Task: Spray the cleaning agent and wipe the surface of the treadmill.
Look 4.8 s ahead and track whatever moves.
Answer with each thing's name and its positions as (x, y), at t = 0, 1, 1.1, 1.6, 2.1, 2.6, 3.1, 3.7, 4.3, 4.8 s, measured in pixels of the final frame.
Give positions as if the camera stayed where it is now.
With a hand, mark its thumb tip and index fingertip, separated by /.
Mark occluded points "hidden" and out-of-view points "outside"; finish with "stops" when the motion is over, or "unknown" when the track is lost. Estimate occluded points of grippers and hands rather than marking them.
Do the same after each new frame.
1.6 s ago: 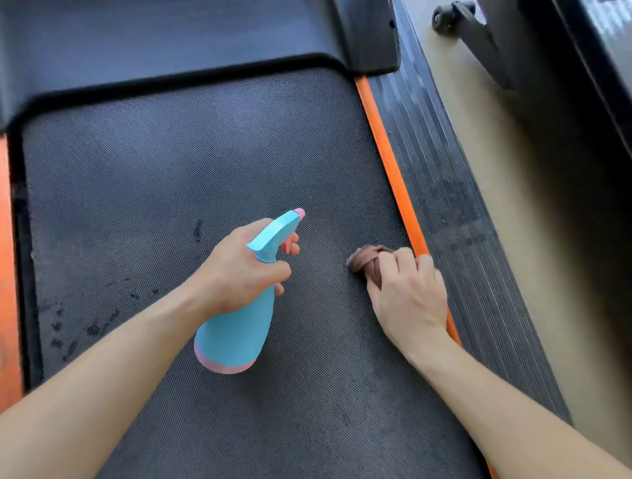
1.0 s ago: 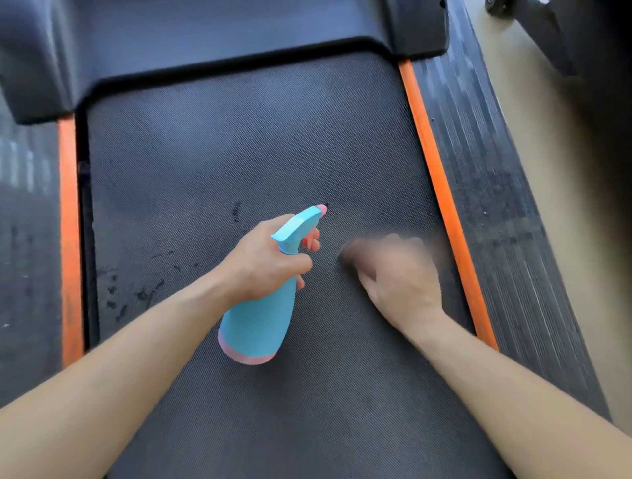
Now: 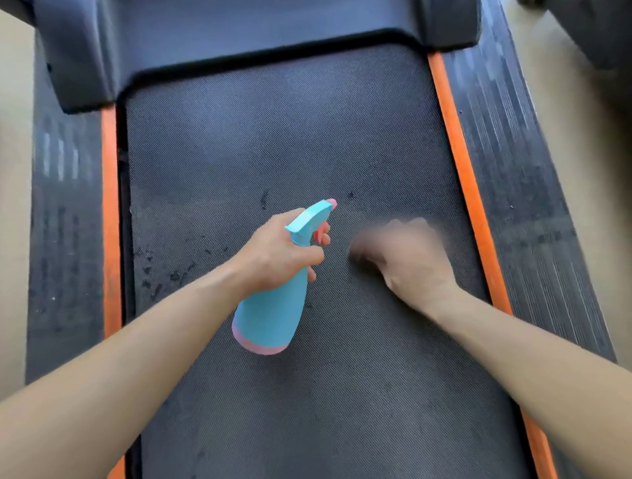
blue and pink spray bottle: (280, 290) (268, 309) (264, 326) (251, 363) (222, 359) (219, 320) (227, 312) (232, 315) (259, 293) (252, 295)
brown cleaning cloth: (368, 248) (372, 297) (368, 305) (359, 313) (346, 252) (321, 272) (315, 265) (323, 221) (354, 221) (338, 250)
left hand: (320, 256)/(326, 233) (301, 276)/(315, 251) (300, 294)/(314, 271) (289, 319)/(291, 311) (257, 315)/(267, 292) (248, 275)/(256, 253) (253, 268)/(261, 241) (256, 270)/(265, 240) (285, 250)/(295, 220) (278, 251)/(288, 234)
right hand: (377, 252)/(387, 243) (382, 305)/(388, 292) (377, 317)/(386, 301) (362, 328)/(374, 307) (349, 258)/(360, 239) (328, 280)/(339, 265) (322, 273)/(336, 257) (324, 226)/(344, 216) (356, 229)/(375, 218) (341, 257)/(357, 244)

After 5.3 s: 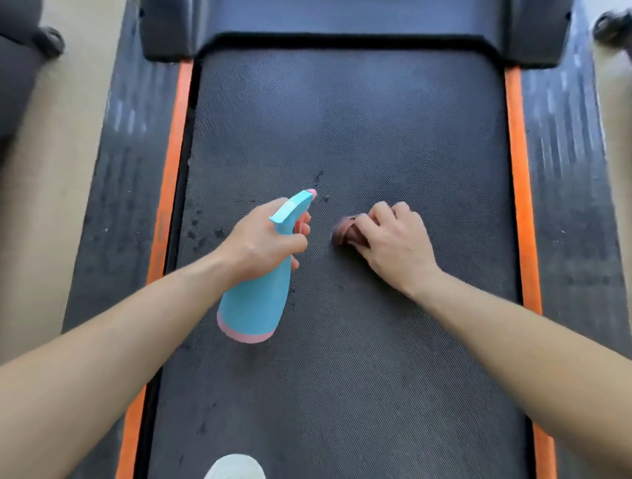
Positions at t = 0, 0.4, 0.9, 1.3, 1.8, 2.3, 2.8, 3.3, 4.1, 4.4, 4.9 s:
blue and pink spray bottle: (263, 279) (246, 296) (216, 313) (212, 306) (227, 307) (237, 323) (226, 341) (211, 299) (198, 303) (194, 299) (201, 302)
brown cleaning cloth: (350, 232) (335, 264) (325, 242) (313, 237) (317, 208) (332, 259) (334, 260) (310, 157) (286, 243) (281, 228) (287, 224)
left hand: (295, 242)/(306, 224) (278, 256)/(287, 240) (248, 269)/(254, 254) (240, 262)/(249, 237) (261, 264)/(264, 245) (270, 281)/(278, 263) (261, 293)/(261, 286) (240, 250)/(247, 222) (221, 256)/(227, 229) (214, 251)/(220, 225) (226, 251)/(232, 223)
right hand: (354, 237)/(370, 224) (339, 272)/(354, 258) (327, 256)/(344, 237) (312, 238)/(312, 219) (315, 209)/(328, 198) (332, 263)/(344, 245) (334, 264)/(347, 247) (305, 160)/(328, 150) (286, 245)/(304, 229) (281, 228)/(302, 217) (290, 225)/(309, 216)

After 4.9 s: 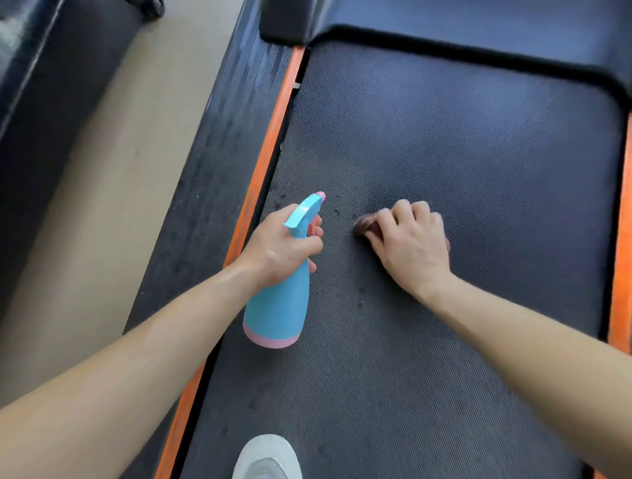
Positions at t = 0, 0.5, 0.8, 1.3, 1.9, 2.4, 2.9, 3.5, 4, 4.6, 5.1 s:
blue and pink spray bottle: (282, 284) (279, 290) (288, 295) (273, 308) (262, 307) (253, 297) (256, 324) (236, 323) (243, 287) (231, 295) (236, 296)
brown cleaning cloth: (368, 225) (370, 240) (384, 219) (357, 221) (360, 167) (338, 171) (334, 283) (330, 175) (309, 192) (304, 205) (302, 206)
left hand: (316, 241)/(323, 214) (313, 250)/(319, 222) (322, 256)/(329, 228) (304, 264)/(311, 241) (295, 265)/(302, 243) (282, 252)/(289, 225) (289, 281)/(292, 271) (263, 272)/(268, 248) (271, 240)/(273, 214) (257, 246)/(261, 220) (263, 247)/(266, 221)
right hand: (372, 227)/(392, 222) (373, 240)/(394, 234) (385, 222)/(407, 213) (358, 222)/(378, 215) (357, 171)/(379, 162) (335, 178)/(356, 167) (335, 285)/(349, 273) (328, 179)/(350, 168) (307, 196)/(328, 186) (306, 210)/(326, 200) (304, 211)/(323, 202)

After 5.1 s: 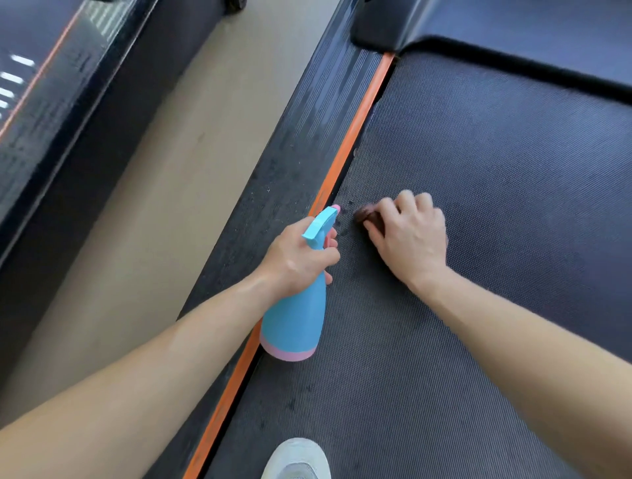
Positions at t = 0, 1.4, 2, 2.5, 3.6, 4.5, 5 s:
blue and pink spray bottle: (299, 296) (270, 308) (274, 292) (282, 294) (270, 315) (245, 382) (272, 410)
brown cleaning cloth: (369, 215) (338, 216) (331, 249) (330, 271) (316, 302) (337, 279) (366, 333)
left hand: (335, 253)/(337, 226) (298, 261)/(303, 234) (301, 245)/(305, 220) (307, 246)/(309, 219) (309, 270)/(310, 238) (281, 344)/(296, 307) (306, 365)/(308, 350)
right hand: (371, 221)/(392, 214) (343, 221)/(361, 211) (336, 252)/(348, 239) (333, 275)/(342, 261) (321, 308)/(328, 292) (332, 285)/(345, 264) (365, 342)/(385, 331)

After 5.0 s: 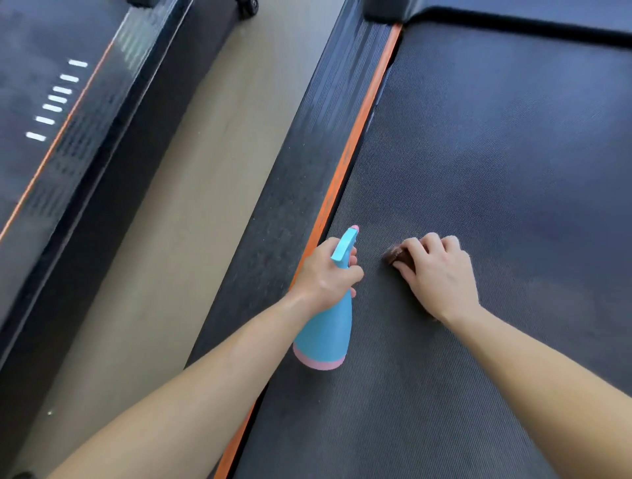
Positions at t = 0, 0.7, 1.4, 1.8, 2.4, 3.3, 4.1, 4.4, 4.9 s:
blue and pink spray bottle: (328, 310) (315, 318) (298, 299) (293, 304) (290, 304) (274, 315) (273, 339) (278, 342) (322, 335)
brown cleaning cloth: (399, 257) (397, 254) (343, 205) (344, 239) (351, 202) (323, 303) (343, 229) (325, 307) (383, 338)
left hand: (353, 270)/(354, 260) (334, 271)/(333, 260) (316, 253)/(315, 216) (311, 257)/(311, 229) (306, 258)/(306, 222) (294, 269)/(295, 244) (294, 293)/(296, 268) (306, 298)/(306, 268) (345, 297)/(351, 272)
right hand: (399, 264)/(415, 253) (396, 256)/(412, 249) (345, 211)/(359, 200) (348, 242)/(360, 227) (350, 209)/(365, 199) (326, 304)/(332, 289) (344, 235)/(356, 222) (330, 312)/(335, 296) (387, 341)/(394, 326)

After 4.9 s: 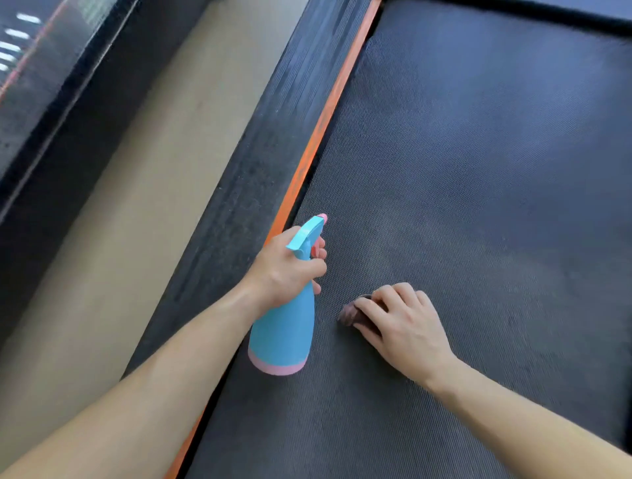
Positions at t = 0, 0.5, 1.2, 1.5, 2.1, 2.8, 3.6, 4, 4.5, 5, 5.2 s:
blue and pink spray bottle: (288, 308) (312, 322) (277, 313) (268, 316) (268, 319) (254, 322) (311, 306) (366, 331) (365, 330) (341, 306) (338, 308)
brown cleaning cloth: (355, 314) (420, 272) (372, 219) (349, 266) (325, 321) (358, 216) (363, 316) (456, 330) (454, 330) (422, 283) (438, 253)
left hand: (314, 267)/(322, 242) (353, 289)/(348, 280) (307, 274)/(314, 248) (297, 274)/(309, 241) (300, 279)/(306, 251) (283, 276)/(292, 243) (339, 268)/(358, 232) (407, 303)/(418, 284) (418, 312)/(411, 301) (378, 276)/(396, 255) (378, 279)/(397, 251)
right hand: (359, 318)/(367, 303) (419, 274)/(431, 264) (369, 221)/(389, 213) (353, 269)/(370, 260) (327, 325)/(340, 314) (358, 219)/(378, 212) (366, 320)/(378, 307) (456, 333)/(470, 327) (452, 331)/(468, 330) (425, 286)/(444, 282) (437, 256)/(457, 250)

